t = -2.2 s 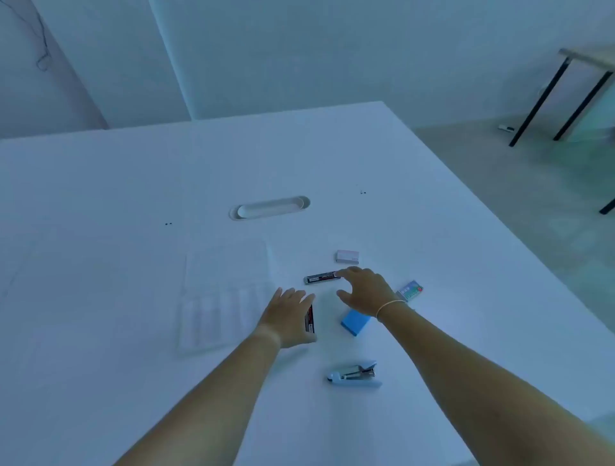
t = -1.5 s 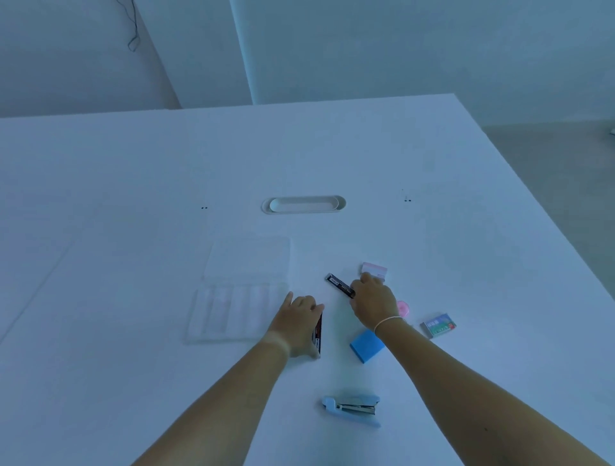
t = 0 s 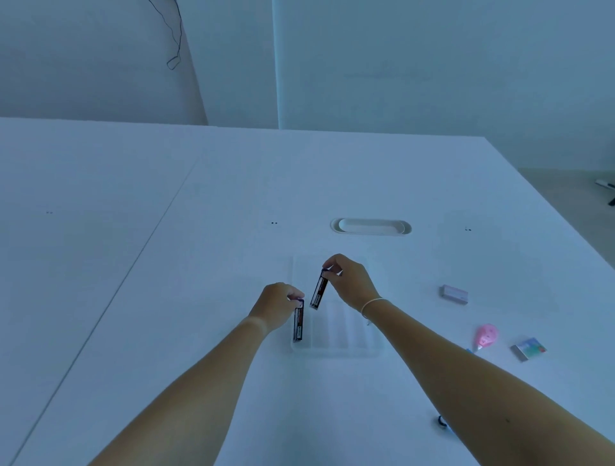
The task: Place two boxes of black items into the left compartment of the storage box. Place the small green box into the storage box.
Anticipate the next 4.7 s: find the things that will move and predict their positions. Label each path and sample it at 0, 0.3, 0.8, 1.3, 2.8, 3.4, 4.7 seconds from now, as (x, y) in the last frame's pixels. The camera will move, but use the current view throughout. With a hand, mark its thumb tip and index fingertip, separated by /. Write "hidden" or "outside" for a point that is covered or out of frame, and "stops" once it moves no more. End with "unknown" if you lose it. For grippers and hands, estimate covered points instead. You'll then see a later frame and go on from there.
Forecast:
black pencil lead case: (320, 288) (317, 296) (307, 327) stops
pale lilac eraser: (455, 294) (455, 294) (455, 294) (455, 294) hidden (389, 276) hidden
small green box: (529, 349) (529, 349) (529, 349) (529, 349) (531, 348) (459, 295) (358, 308)
left hand: (295, 301)/(301, 296) (283, 301)/(292, 293) (262, 303)/(270, 296) (337, 289)/(344, 282) (461, 304)/(463, 296) (395, 278)/(388, 277) (329, 324)/(316, 326)
right hand: (327, 271)/(324, 270) (321, 278)/(319, 278) (311, 303)/(306, 296) (425, 315)/(419, 303) (523, 349)/(535, 332) (454, 302)/(459, 279) (355, 317)/(355, 293)

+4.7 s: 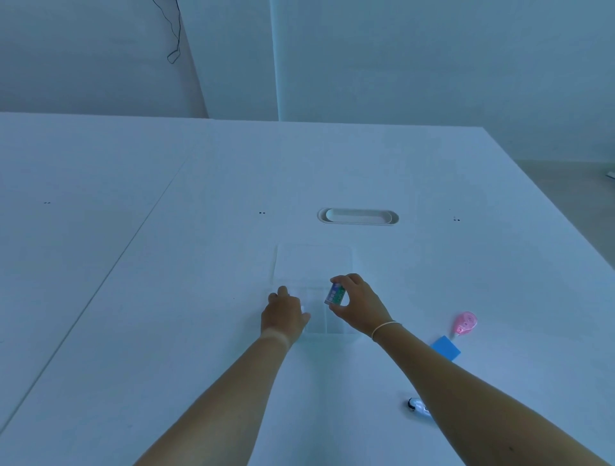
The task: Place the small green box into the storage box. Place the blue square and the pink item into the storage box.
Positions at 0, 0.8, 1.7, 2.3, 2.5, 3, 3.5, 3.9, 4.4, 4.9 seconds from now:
small green box: (335, 294) (308, 292) (301, 296) stops
blue square block: (445, 350) (445, 350) (445, 350) (445, 350) (445, 350) (445, 350) (441, 339) (400, 297) (314, 292) (315, 301)
pink correction tape: (464, 324) (464, 324) (464, 324) (464, 324) (464, 324) (464, 324) (467, 327) (434, 304) (361, 293) (338, 301)
left hand: (306, 309)/(294, 311) (292, 318)/(282, 280) (295, 325)/(282, 277) (381, 331)/(374, 282) (415, 343)/(413, 299) (453, 364)/(440, 326) (437, 349)/(430, 330) (405, 312)/(391, 297) (308, 297)/(309, 285) (303, 302)/(304, 305)
right hand: (331, 302)/(332, 279) (303, 300)/(303, 279) (309, 300)/(308, 278) (416, 315)/(419, 296) (462, 329)/(462, 313) (482, 336)/(466, 313) (470, 327)/(472, 320) (435, 310)/(438, 303) (355, 291)/(358, 299) (335, 301)/(337, 293)

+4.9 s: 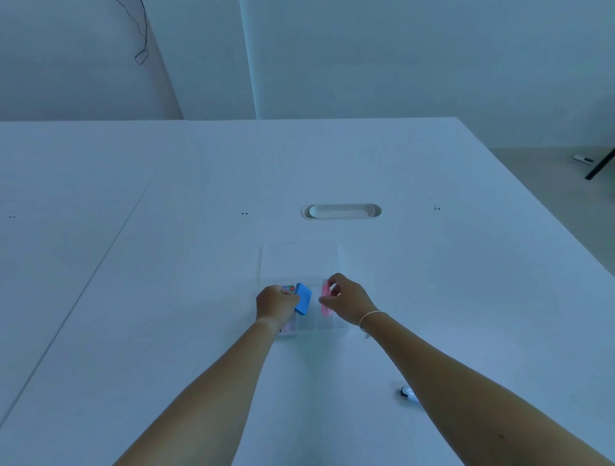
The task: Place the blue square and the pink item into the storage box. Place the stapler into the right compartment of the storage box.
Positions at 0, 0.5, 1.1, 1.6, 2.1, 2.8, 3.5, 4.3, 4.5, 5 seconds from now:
light blue stapler: (408, 394) (408, 394) (408, 394) (408, 394) (408, 394) (402, 367) (346, 300) (339, 307) stops
left hand: (291, 300)/(292, 304) (296, 302)/(295, 303) (300, 303)/(295, 305) (289, 300)/(288, 303) (293, 310)/(292, 310) (283, 313)/(285, 311) (266, 298)/(262, 291) (274, 307)/(266, 289) stops
right hand: (323, 297)/(325, 289) (320, 295)/(321, 293) (319, 288)/(323, 282) (340, 298)/(340, 292) (373, 350)/(378, 339) (396, 372)/(392, 365) (339, 274)/(338, 270) (332, 285)/(332, 277) (331, 291)/(328, 275) (336, 283)/(330, 277)

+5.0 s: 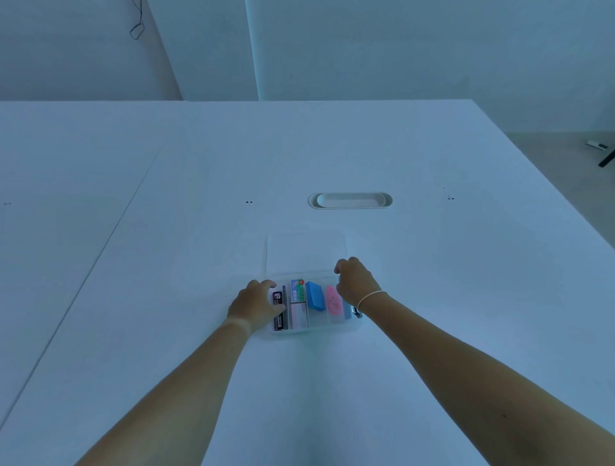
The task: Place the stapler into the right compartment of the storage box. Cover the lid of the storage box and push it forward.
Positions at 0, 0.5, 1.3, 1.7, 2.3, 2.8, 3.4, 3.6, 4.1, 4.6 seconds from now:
clear plastic storage box with hinged lid: (314, 304) (314, 304) (314, 304) (316, 303) (317, 300) (319, 298) (317, 299) (318, 298) (341, 263) (341, 265)
left hand: (283, 304)/(274, 283) (276, 303)/(274, 282) (279, 297)/(273, 278) (277, 268)/(268, 263) (246, 250)/(268, 258) (281, 282)/(270, 269) (283, 318)/(285, 302) (283, 316)/(287, 299) (306, 279)/(313, 265) (308, 277)/(310, 265)
right hand: (347, 278)/(340, 271) (353, 273)/(347, 269) (343, 277)/(344, 268) (343, 260)/(343, 262) (360, 243)/(348, 251) (355, 270)/(354, 260) (351, 309)/(358, 275) (350, 308)/(359, 275) (376, 274)/(386, 246) (375, 275)/(380, 249)

